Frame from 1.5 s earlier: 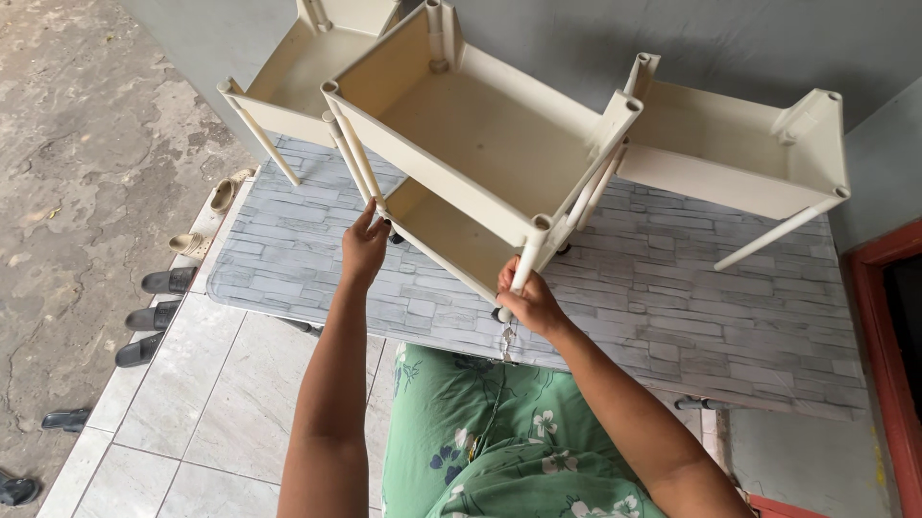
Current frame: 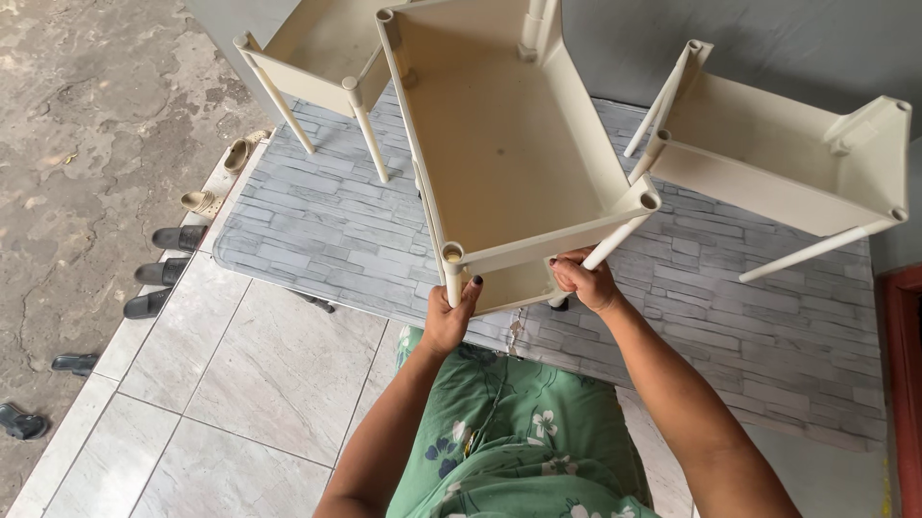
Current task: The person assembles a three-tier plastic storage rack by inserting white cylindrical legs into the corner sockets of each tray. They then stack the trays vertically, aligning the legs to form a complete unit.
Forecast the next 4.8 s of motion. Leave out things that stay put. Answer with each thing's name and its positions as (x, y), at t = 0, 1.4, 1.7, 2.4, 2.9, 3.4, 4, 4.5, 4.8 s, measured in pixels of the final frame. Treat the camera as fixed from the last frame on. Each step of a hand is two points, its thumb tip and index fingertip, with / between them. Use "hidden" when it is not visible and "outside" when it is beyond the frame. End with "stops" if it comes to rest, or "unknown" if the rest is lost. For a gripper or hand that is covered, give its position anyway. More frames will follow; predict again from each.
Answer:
two-tier cream rack with black wheels: (504, 173) (486, 172) (483, 162) (450, 170) (461, 167) (482, 155) (469, 155) (507, 140) (507, 140)
left hand: (477, 280)/(467, 312) (442, 302)/(449, 288) (429, 305)/(434, 290) (488, 333)/(493, 297) (357, 240)/(326, 202) (375, 257)/(372, 242) (460, 305)/(457, 288) (512, 285)/(507, 272) (409, 251)/(395, 224)
right hand: (556, 262)/(579, 281) (548, 246)/(552, 255) (555, 281)/(561, 262) (565, 245)/(571, 196) (516, 321)/(521, 293) (568, 258)/(567, 240) (576, 185)/(572, 154) (572, 248)/(562, 220) (541, 285)/(534, 259)

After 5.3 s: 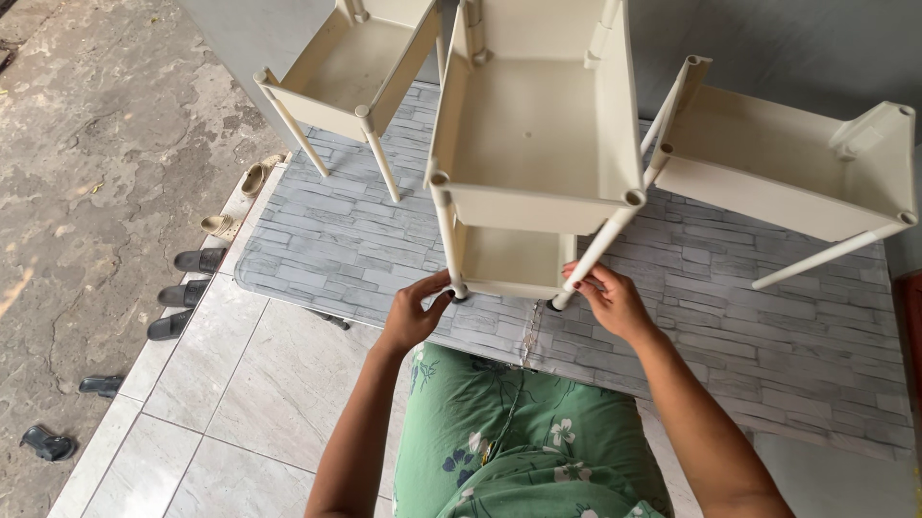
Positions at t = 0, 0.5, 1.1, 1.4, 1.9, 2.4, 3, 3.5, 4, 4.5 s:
two-tier cream rack with black wheels: (526, 155) (529, 155) (531, 156) (533, 159) (534, 162) (532, 158) (528, 152) (528, 169) (538, 147) (521, 126)
left hand: (448, 294)/(450, 270) (459, 281)/(462, 269) (478, 277)/(474, 253) (489, 250)/(477, 277) (492, 260)/(477, 283) (484, 245)/(480, 262) (480, 245)/(474, 268) (463, 277)/(457, 264) (450, 232)/(433, 199) (530, 280)/(482, 240)
right hand: (575, 284)/(567, 270) (584, 281)/(575, 270) (586, 279)/(581, 264) (571, 257)/(591, 279) (573, 261)/(593, 281) (566, 247)/(576, 273) (565, 244)/(578, 271) (582, 284)/(580, 264) (544, 271)/(540, 254) (649, 203)/(658, 206)

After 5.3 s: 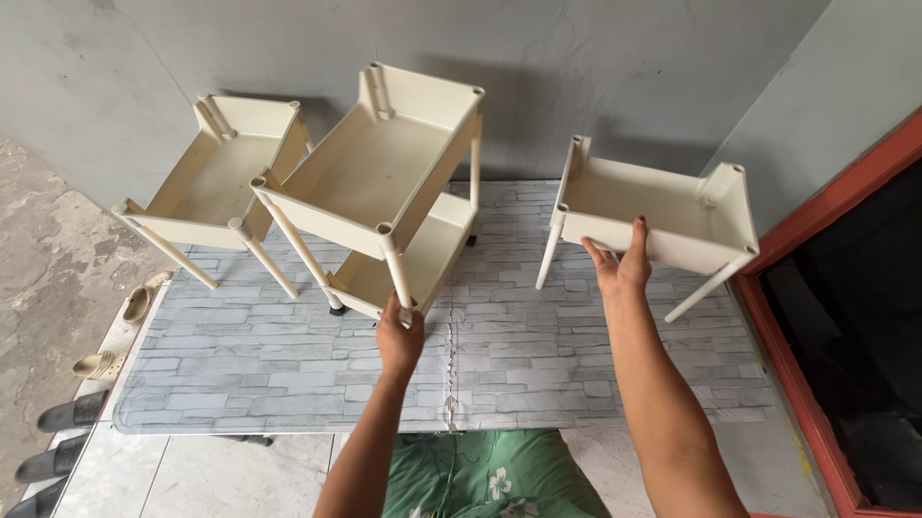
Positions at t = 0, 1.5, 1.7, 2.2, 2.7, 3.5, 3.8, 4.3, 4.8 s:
two-tier cream rack with black wheels: (386, 197) (417, 121) (419, 122) (408, 130) stops
cream tray with legs and open corner sockets: (648, 216) (650, 203) (650, 203) (650, 203) (650, 203) (597, 251) (500, 265) (468, 273) (469, 280)
left hand: (415, 314)/(409, 298) (360, 219)/(350, 204) (357, 210)/(347, 197) (376, 228)/(346, 205) (442, 282)/(423, 261) (428, 309)/(416, 288) (400, 329)/(391, 304) (390, 344)/(386, 323) (311, 320)/(300, 304)
right hand: (641, 218)/(629, 229) (493, 194)/(494, 181) (490, 196)/(491, 188) (495, 218)/(508, 201) (615, 259)/(621, 270) (605, 272)/(597, 273) (519, 286)/(516, 284) (488, 288)/(484, 287) (443, 371)/(453, 366)

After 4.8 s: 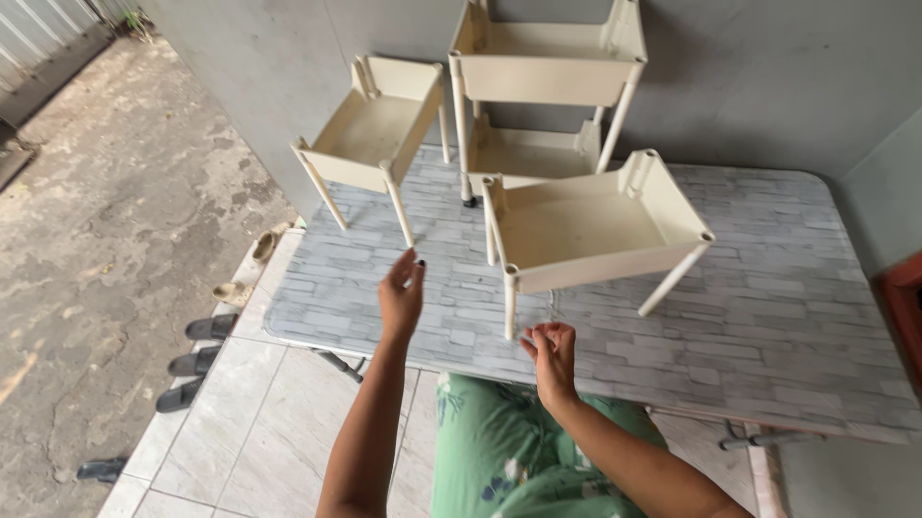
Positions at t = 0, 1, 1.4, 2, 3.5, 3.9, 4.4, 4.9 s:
cream tray with legs and capped corners: (372, 127) (356, 153) (335, 212) (279, 180) (611, 83) (619, 88) (625, 102) (632, 93)
left hand: (421, 265)/(411, 250) (388, 238)/(384, 235) (315, 300)/(324, 297) (173, 306)/(206, 298) (474, 238)/(487, 222) (488, 244)/(500, 223) (498, 256)/(508, 247) (501, 278)/(509, 258)
right hand: (538, 332)/(547, 330) (436, 279)/(438, 257) (435, 274)/(449, 244) (436, 245)/(434, 232) (716, 186)/(709, 172) (719, 188)/(711, 174) (722, 199)/(711, 183) (732, 202)/(715, 187)

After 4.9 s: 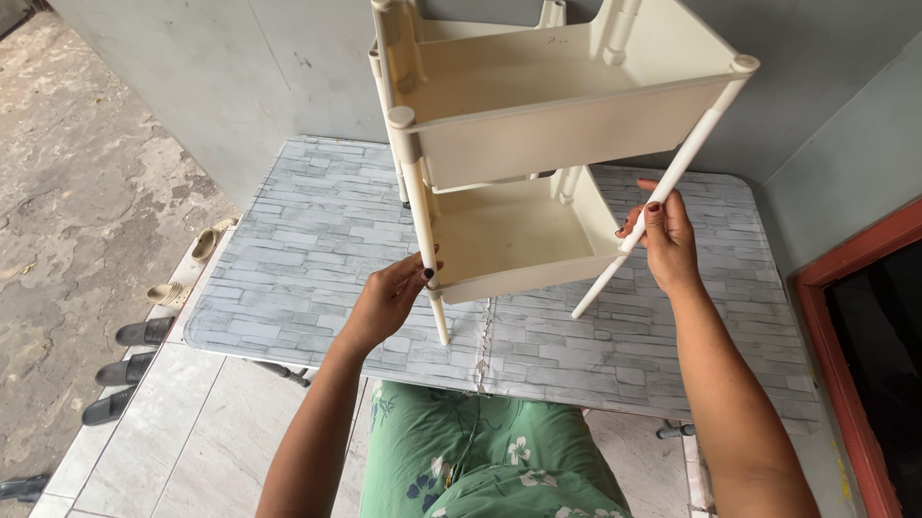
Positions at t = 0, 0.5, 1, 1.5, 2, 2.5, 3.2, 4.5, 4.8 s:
cream tray with legs and open corner sockets: (511, 242) (511, 242) (511, 242) (511, 242) (511, 242) (511, 242) (509, 239) (436, 238) (421, 239)
cream tray with legs and capped corners: (547, 89) (545, 86) (552, 87) (560, 88) (553, 102) (531, 112) (535, 96) (438, 93) (415, 83)
left hand: (428, 275)/(437, 255) (423, 266)/(430, 248) (429, 270)/(436, 253) (436, 277)/(441, 260) (446, 268)/(438, 239) (441, 242)/(429, 278) (431, 266)/(418, 253) (329, 194)/(314, 172) (362, 282)/(360, 253)
right hand: (653, 201)/(640, 186) (642, 205)/(630, 199) (648, 204)/(636, 199) (651, 202)/(639, 199) (635, 221)/(629, 218) (621, 209)/(648, 239) (617, 236)/(617, 218) (497, 314)/(483, 295) (566, 218)/(567, 180)

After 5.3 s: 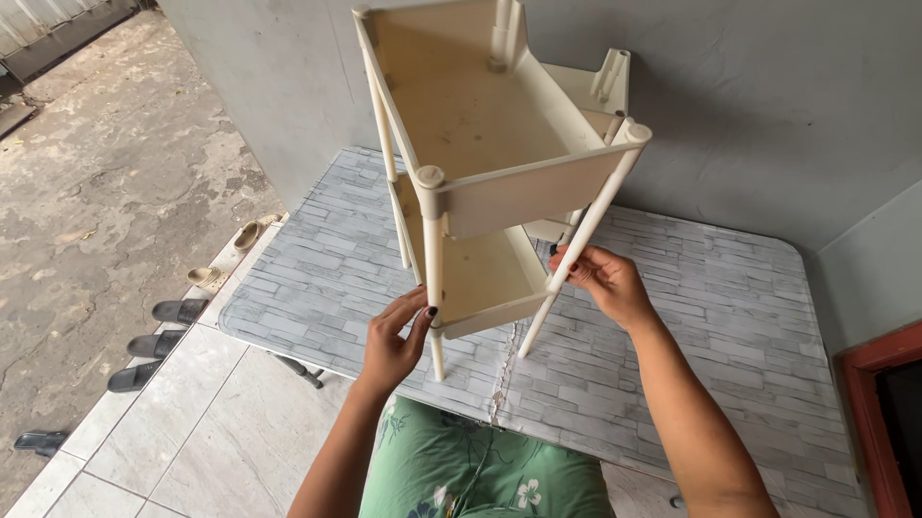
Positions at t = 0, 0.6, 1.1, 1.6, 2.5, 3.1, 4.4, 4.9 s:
cream tray with legs and open corner sockets: (475, 273) (480, 280) (483, 279) (485, 280) (476, 273) (448, 261) (434, 245) (439, 257)
cream tray with legs and capped corners: (487, 127) (487, 136) (490, 133) (493, 134) (483, 118) (455, 118) (430, 110) (432, 111)
left hand: (433, 308)/(434, 290) (454, 286)/(455, 317) (461, 288)/(452, 311) (457, 280)/(460, 307) (435, 319)/(429, 303) (500, 327)/(497, 309) (333, 252)/(328, 233) (404, 315)/(399, 295)
right hand: (571, 265)/(559, 252) (555, 252)/(571, 285) (550, 250)/(562, 279) (555, 241)/(572, 275) (560, 272)/(558, 255) (559, 222)/(557, 198) (514, 293)/(519, 260) (546, 225)/(543, 194)

